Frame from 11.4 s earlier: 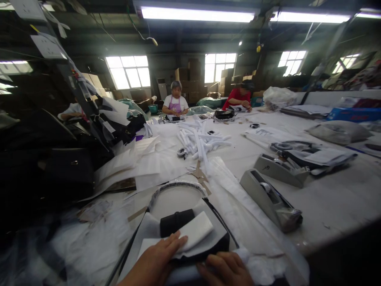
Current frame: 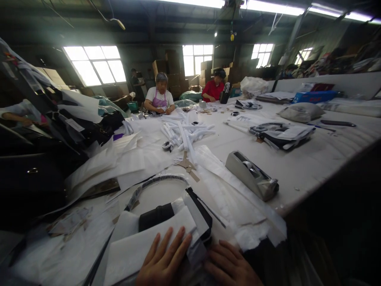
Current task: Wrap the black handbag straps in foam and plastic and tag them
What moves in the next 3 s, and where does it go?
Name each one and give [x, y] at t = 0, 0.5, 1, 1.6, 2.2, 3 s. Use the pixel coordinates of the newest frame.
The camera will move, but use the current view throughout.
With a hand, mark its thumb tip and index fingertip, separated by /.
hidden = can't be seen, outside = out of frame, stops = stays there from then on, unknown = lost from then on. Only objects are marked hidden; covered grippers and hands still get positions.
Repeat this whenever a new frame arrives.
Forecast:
right hand: [219, 278]/[208, 266] outside outside outside [210, 262]/[203, 263] [190, 247]/[187, 239]

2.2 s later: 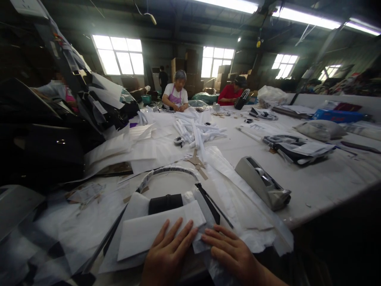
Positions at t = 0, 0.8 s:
right hand: [217, 253]/[209, 253] [200, 236]/[197, 228]

